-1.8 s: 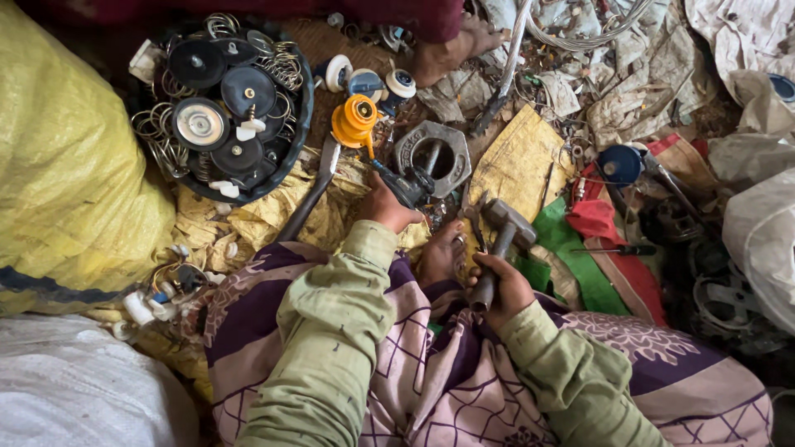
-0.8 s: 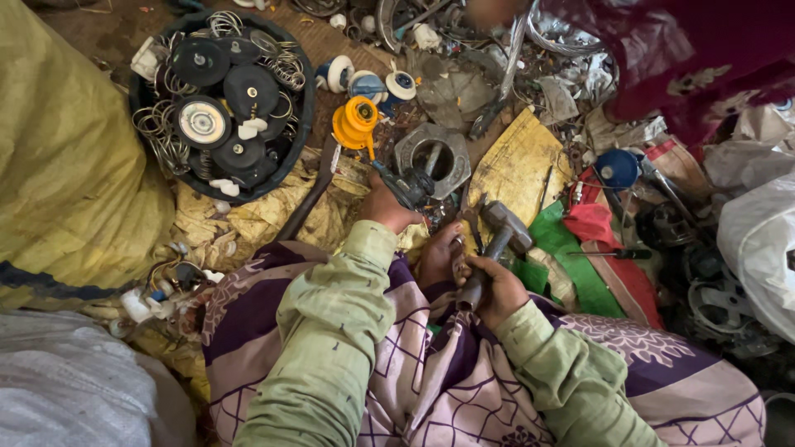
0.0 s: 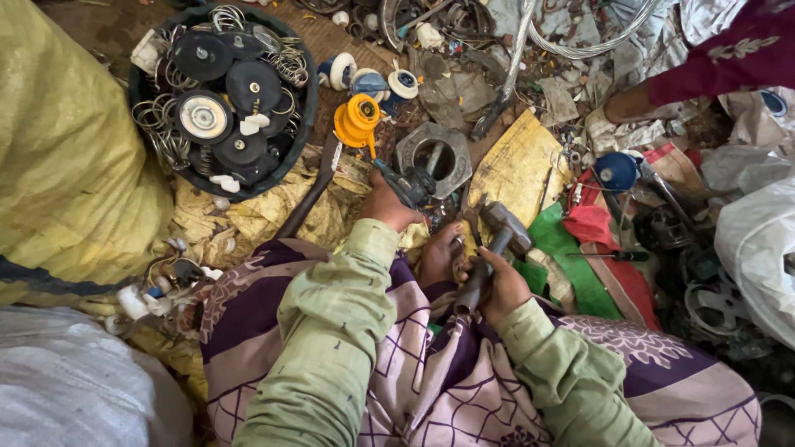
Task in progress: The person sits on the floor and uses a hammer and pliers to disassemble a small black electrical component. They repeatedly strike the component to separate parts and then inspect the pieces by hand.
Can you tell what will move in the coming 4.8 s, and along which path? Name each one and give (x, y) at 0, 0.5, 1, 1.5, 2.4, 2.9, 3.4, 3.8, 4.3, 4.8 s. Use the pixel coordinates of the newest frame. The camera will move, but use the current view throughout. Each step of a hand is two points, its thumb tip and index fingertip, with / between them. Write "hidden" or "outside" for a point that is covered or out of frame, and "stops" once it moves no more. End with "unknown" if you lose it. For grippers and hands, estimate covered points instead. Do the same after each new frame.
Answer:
black regulator-like component with blue nozzle: (411, 185) (411, 185) (411, 185) (412, 187) (410, 176) (401, 177) (404, 169) (399, 174) (398, 171) (397, 177)
metal hammer: (493, 248) (493, 249) (493, 249) (504, 249) (569, 147) (517, 164) (653, 158) (512, 186) (741, 155) (571, 177)
left hand: (423, 221)/(374, 176) (422, 221)/(372, 174) (422, 220)/(372, 173) (423, 222)/(374, 176) (421, 205)/(374, 167) (413, 205)/(371, 166) (419, 197)/(377, 154) (416, 204)/(368, 154) (413, 202)/(362, 157) (413, 208)/(375, 163)
right hand: (485, 249)/(471, 260) (485, 249)/(471, 257) (485, 249)/(473, 257) (498, 241)/(492, 253) (508, 205)/(529, 189) (495, 221)/(502, 217) (548, 180)/(542, 171) (499, 228)/(497, 224) (733, 199)/(701, 185) (528, 224)/(536, 221)

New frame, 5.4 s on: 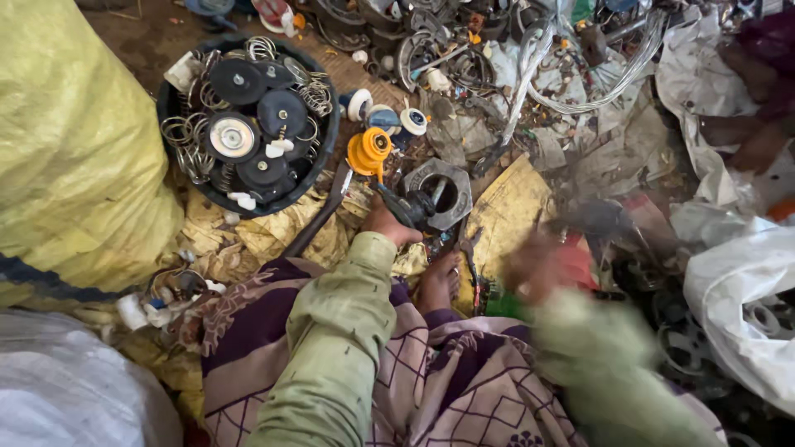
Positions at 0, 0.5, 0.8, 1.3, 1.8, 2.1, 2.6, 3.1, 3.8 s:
metal hammer: (584, 226) (782, 193) (741, 251) (705, 188) (530, 210) (544, 190) (573, 182) (604, 175) (458, 215)
right hand: (500, 233)/(516, 236) (659, 256)/(639, 252) (644, 241)/(626, 229) (595, 254)/(578, 261) (481, 230)/(491, 229) (538, 238)/(529, 254) (719, 277)/(681, 250) (553, 252)/(553, 257) (455, 246)/(470, 245)

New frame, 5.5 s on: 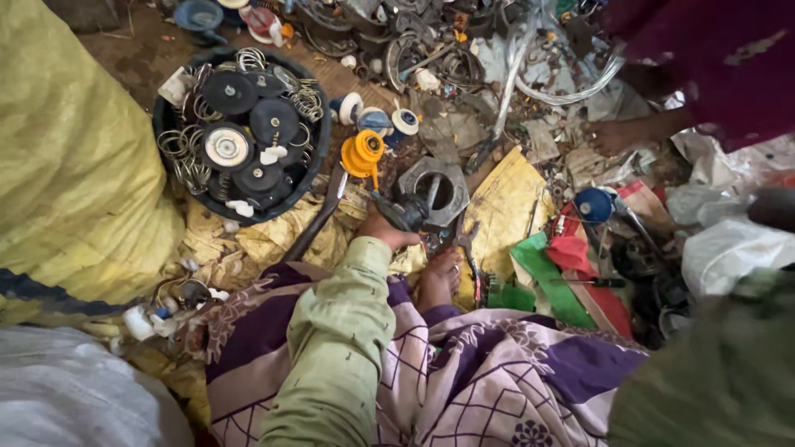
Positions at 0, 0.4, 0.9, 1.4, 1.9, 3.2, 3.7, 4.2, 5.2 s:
black regulator-like component with blue nozzle: (404, 211) (397, 212) (430, 223) outside outside outside outside outside outside
metal hammer: (773, 209) (457, 184) (507, 255) (515, 276) (518, 311) (520, 323) stops
left hand: (418, 241)/(369, 194) (417, 238)/(380, 195) (446, 261)/(412, 189) outside/(450, 409) outside outside outside outside outside
right hand: outside/(752, 259) (456, 228)/(471, 244) (496, 290)/(522, 272) (492, 318)/(528, 285) (483, 384)/(510, 355) outside outside outside outside

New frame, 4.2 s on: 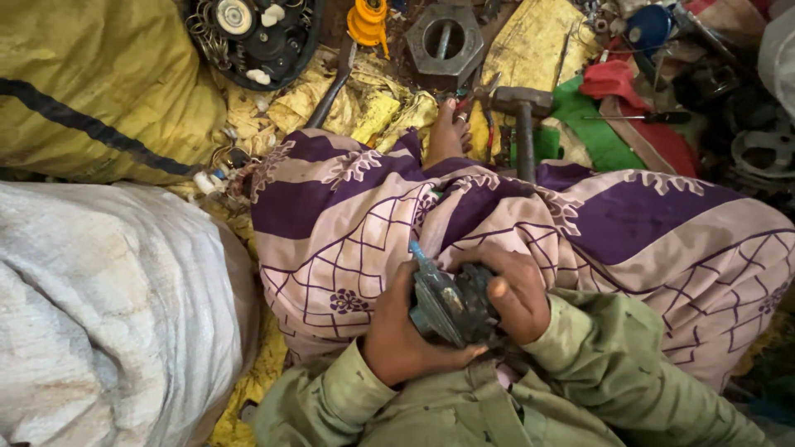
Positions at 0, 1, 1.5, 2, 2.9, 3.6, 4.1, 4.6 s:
black regulator-like component with blue nozzle: (452, 304) (440, 278) (436, 277) (432, 273) (420, 267) (432, 269) (422, 260) (418, 255)
left hand: (479, 351)/(435, 264) (460, 321)/(411, 237) (455, 307)/(412, 236) (449, 306)/(411, 238) (440, 294)/(405, 229) (446, 311)/(406, 231) (419, 287)/(398, 234) (432, 289)/(391, 235)
right hand: (497, 284)/(457, 263) (533, 242)/(456, 231) (514, 226)/(454, 239) (511, 257)/(457, 219) (454, 262)/(457, 251) (495, 229)/(493, 190) (483, 244)/(455, 229) (456, 265)/(447, 221)

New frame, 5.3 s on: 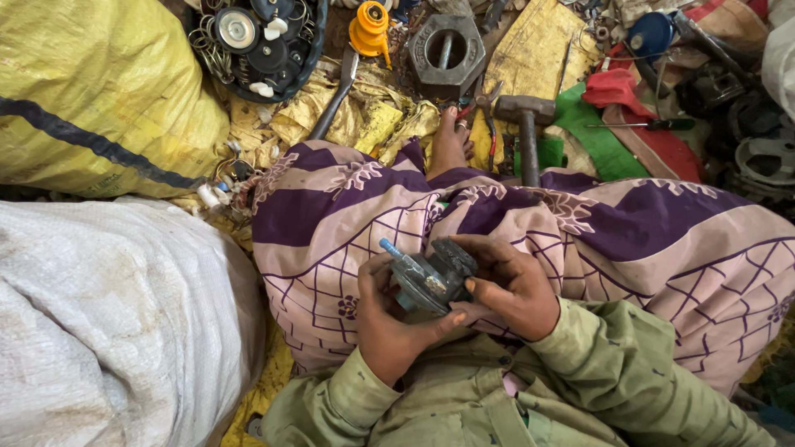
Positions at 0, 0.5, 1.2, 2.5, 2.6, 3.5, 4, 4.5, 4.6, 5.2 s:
black regulator-like component with blue nozzle: (431, 277) (420, 274) (422, 274) (392, 273) (394, 277) (398, 308) (402, 311) (425, 309) (430, 310) (445, 321)
left hand: (458, 316)/(402, 257) (428, 297)/(399, 255) (374, 262)/(453, 283) (347, 264)/(431, 309) (357, 267)/(433, 317) (384, 293)/(427, 350) (385, 282)/(432, 336) (381, 265)/(453, 333) (388, 269)/(462, 316) (400, 276)/(459, 275)
right hand: (473, 286)/(453, 242) (475, 270)/(459, 236) (464, 274)/(457, 248) (491, 251)/(459, 232) (491, 252)/(459, 233) (491, 256)/(458, 242) (493, 259)/(458, 245) (491, 340)/(456, 248) (480, 347)/(451, 254) (465, 353)/(450, 292)

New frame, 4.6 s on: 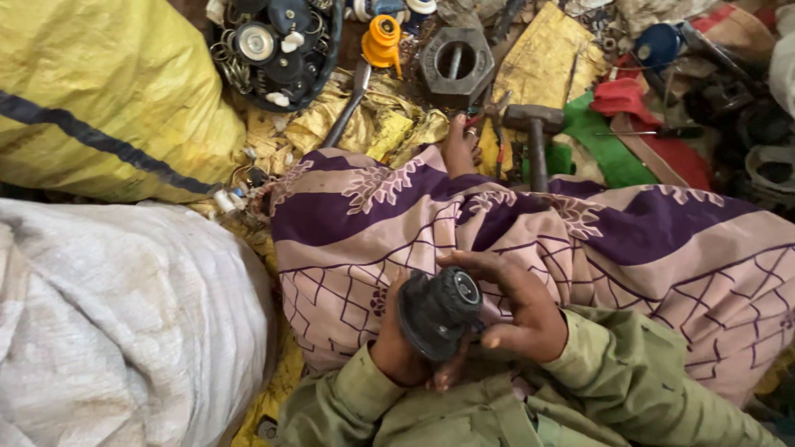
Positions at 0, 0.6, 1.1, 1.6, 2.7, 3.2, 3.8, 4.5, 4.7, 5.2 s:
black regulator-like component with blue nozzle: (440, 312) (455, 323) (448, 317) (454, 317) (454, 297) (455, 283) (464, 292) (439, 269) (433, 260) (405, 113)
left hand: (398, 271)/(472, 319) (410, 278)/(468, 278) (409, 330)/(437, 276) (430, 335)/(433, 268) (466, 341)/(434, 263) (465, 320)/(418, 262) (479, 334)/(422, 236) (421, 279)/(419, 238) (439, 285)/(440, 243) (417, 138)/(408, 98)
right hand: (489, 348)/(461, 256) (474, 354)/(460, 294) (487, 375)/(457, 254) (478, 362)/(454, 273) (482, 312)/(465, 254) (507, 284)/(460, 234) (479, 317)/(477, 247) (479, 271)/(453, 227) (482, 258)/(457, 215) (542, 88)/(546, 58)

